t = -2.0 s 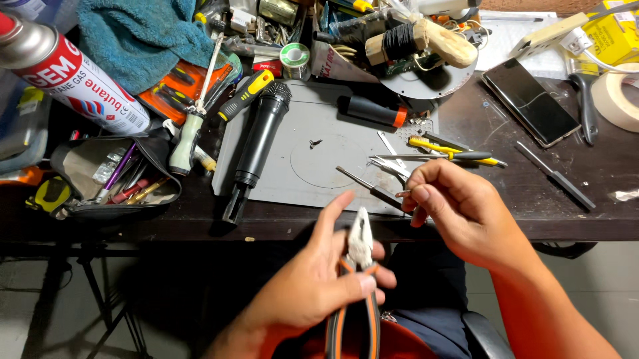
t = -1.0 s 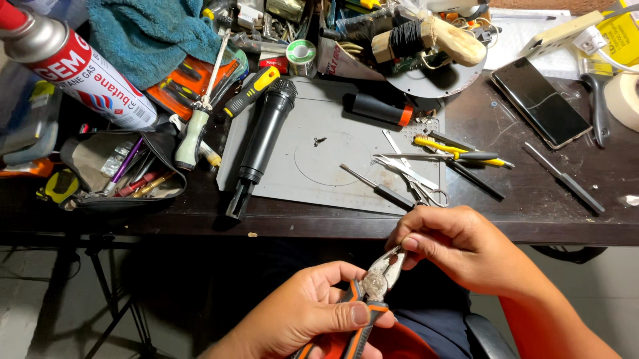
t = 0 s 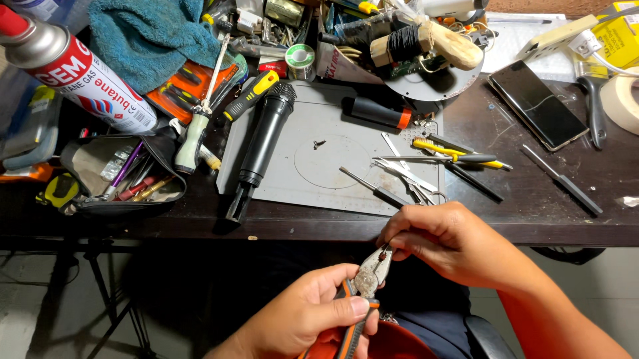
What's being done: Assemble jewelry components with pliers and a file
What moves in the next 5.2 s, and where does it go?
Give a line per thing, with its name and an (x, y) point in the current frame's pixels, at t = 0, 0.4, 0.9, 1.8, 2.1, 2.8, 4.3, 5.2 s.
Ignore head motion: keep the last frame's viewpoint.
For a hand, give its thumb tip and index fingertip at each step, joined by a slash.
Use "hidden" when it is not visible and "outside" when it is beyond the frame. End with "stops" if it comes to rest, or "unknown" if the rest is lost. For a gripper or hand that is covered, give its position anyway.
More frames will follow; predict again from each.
orange and black pliers: (358, 302) (353, 284) (340, 265) (351, 265) (352, 263) (350, 265) (349, 267) (359, 267)
needle file with black and yellow handle: (451, 159) (451, 159) (451, 159) (451, 159) (451, 159) (451, 159) (403, 243) (382, 242)
left hand: (369, 302)/(378, 296) (365, 287)/(374, 273) (351, 257)/(366, 262) (363, 255)/(379, 260) (364, 259)/(374, 266) (382, 264)/(368, 275) (340, 230)/(372, 272) (343, 231)/(377, 274)
right hand: (395, 239)/(391, 251) (425, 212)/(413, 212) (586, 171)/(577, 163) (484, 178)/(475, 171) (519, 170)/(509, 164) (542, 171)/(532, 165) (418, 260)/(404, 237) (377, 298)/(387, 246)

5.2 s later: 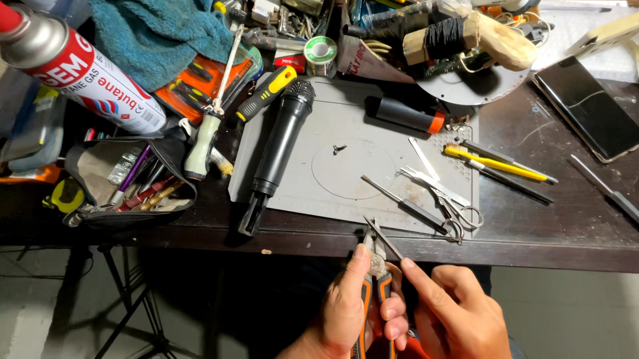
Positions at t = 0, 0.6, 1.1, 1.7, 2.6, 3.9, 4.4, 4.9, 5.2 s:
needle file with black and yellow handle: (402, 258) (395, 255) (386, 237) (383, 236) (382, 234) (397, 251) (388, 240) (394, 252) (402, 256)
left hand: (360, 244)/(396, 293) (359, 246)/(394, 300) (357, 243)/(392, 298) (358, 248)/(386, 313) (359, 250)/(386, 313) (359, 251)/(397, 291) (358, 248)/(396, 297) (359, 250)/(391, 300) (360, 252)/(401, 287)
right hand: (396, 321)/(409, 265) (409, 300)/(403, 263) (413, 270)/(392, 244) (419, 270)/(392, 244) (412, 267)/(391, 241) (429, 286)/(406, 262) (420, 283)/(399, 252) (415, 296)/(407, 259) (431, 291)/(412, 263)

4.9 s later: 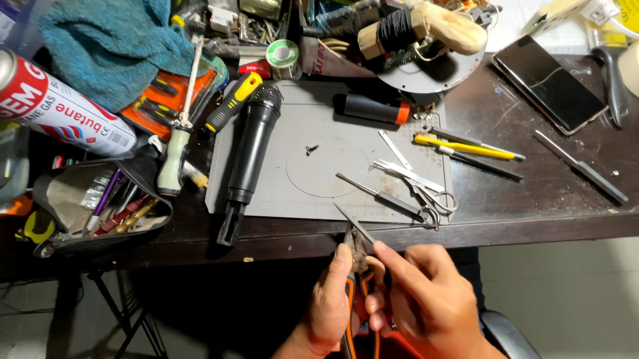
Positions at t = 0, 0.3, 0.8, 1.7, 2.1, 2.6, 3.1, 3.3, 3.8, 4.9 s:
needle file with black and yellow handle: (375, 243) (383, 246) (373, 220) (361, 218) (365, 223) (371, 242) (366, 219) (358, 225) (375, 234) (361, 232)
left hand: (342, 246)/(378, 292) (343, 248)/(387, 277) (342, 245)/(387, 286) (342, 246)/(376, 301) (344, 246)/(378, 301) (343, 248)/(385, 286) (339, 246)/(381, 288) (341, 248)/(375, 300) (342, 248)/(380, 284) (341, 251)/(375, 301)
right hand: (400, 285)/(387, 249) (415, 277)/(392, 253) (403, 253)/(380, 227) (390, 254)/(370, 226) (393, 260)/(373, 230) (401, 272)/(377, 252) (395, 253)/(374, 224) (389, 259)/(366, 232) (406, 264)/(382, 241) (388, 263)/(369, 240)

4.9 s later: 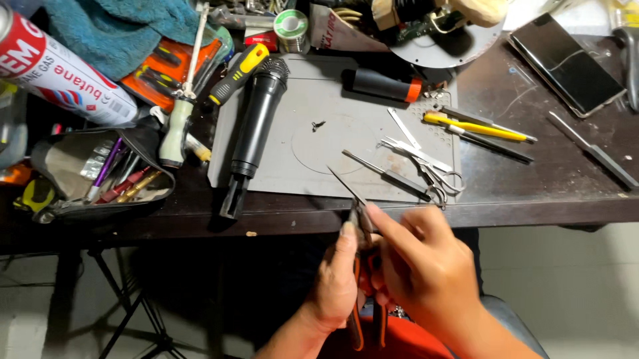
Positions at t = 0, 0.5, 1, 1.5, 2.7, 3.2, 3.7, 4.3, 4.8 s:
orange and black pliers: (364, 257) (365, 256) (357, 266) (363, 266) (368, 293) stops
needle file with black and yellow handle: (368, 205) (386, 172) (463, 172) (453, 165) stops
small metal wire piece: hidden hidden hidden (383, 204) (400, 218) (398, 218) (399, 220) (396, 222) (393, 224)
left hand: (346, 227)/(378, 277) (350, 223)/(386, 256) (380, 261)/(360, 243) (375, 264)/(366, 241) (371, 318)/(403, 310) (373, 318)/(404, 308) (370, 315)/(400, 312) (373, 312)/(397, 313) (377, 313)/(397, 312)
right hand: (393, 238)/(376, 213) (415, 208)/(391, 176) (474, 182)/(466, 167) (397, 226)/(386, 204) (407, 211)/(400, 219) (405, 213)/(398, 218) (403, 214)/(395, 218) (401, 217)/(390, 217) (398, 220)/(387, 220)

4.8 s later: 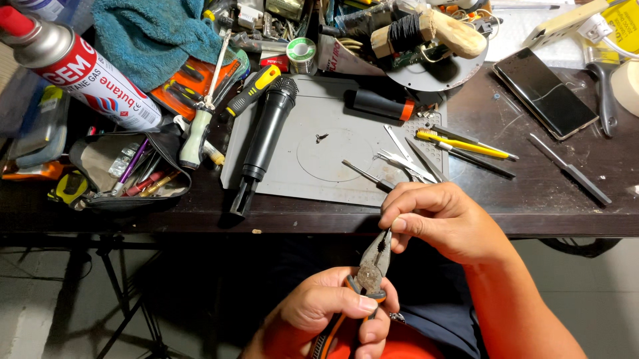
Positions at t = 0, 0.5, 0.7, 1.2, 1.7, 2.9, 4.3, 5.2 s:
orange and black pliers: (364, 293) (356, 275) (360, 272) (364, 268) (365, 265) (364, 269) stops
needle file with black and yellow handle: (437, 174) (458, 193) (456, 194) (398, 240) (386, 225) (377, 228) (380, 233) (371, 214)
small metal wire piece: (388, 228) (369, 213) (370, 213) hidden hidden hidden hidden hidden
left hand: (371, 309)/(389, 309) (370, 267)/(382, 280) (351, 235)/(386, 272) (358, 230)/(388, 266) (358, 228)/(387, 266) (354, 233)/(386, 264) (357, 233)/(387, 262) (355, 235)/(387, 276)
right hand: (393, 225)/(383, 225) (470, 213)/(469, 192) (472, 214)/(465, 188) (420, 278)/(408, 241) (407, 259)/(393, 227) (404, 267)/(383, 233) (403, 271)/(386, 234) (381, 251)/(377, 217)

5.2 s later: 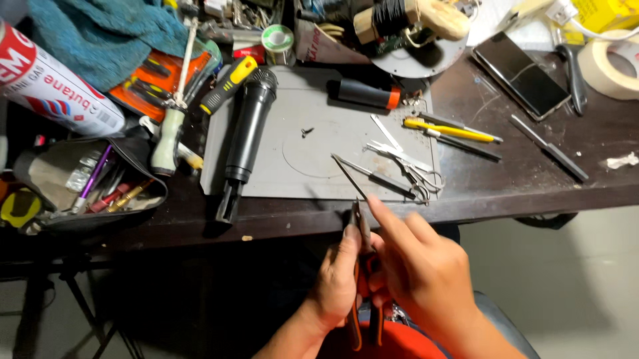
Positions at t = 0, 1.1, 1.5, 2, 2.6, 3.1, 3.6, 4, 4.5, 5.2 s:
needle file with black and yellow handle: (369, 201) (377, 224) (374, 216) (376, 207) (376, 200) (369, 209) (379, 191) (392, 232) (380, 199) (370, 199)
left hand: (351, 226)/(387, 264) (351, 224)/(381, 261) (350, 224)/(382, 263) (352, 223)/(382, 256) (350, 222)/(382, 251) (350, 223)/(382, 255) (352, 224)/(383, 256) (340, 222)/(367, 270) (342, 226)/(371, 270) (341, 226)/(375, 269)
right hand: (380, 239)/(373, 204) (402, 260)/(380, 230) (390, 243)/(376, 215) (406, 249)/(384, 213) (396, 239)/(383, 205) (389, 241)/(375, 214) (400, 230)/(386, 193) (417, 266)/(403, 232) (418, 232)/(387, 200) (400, 242)/(378, 200)

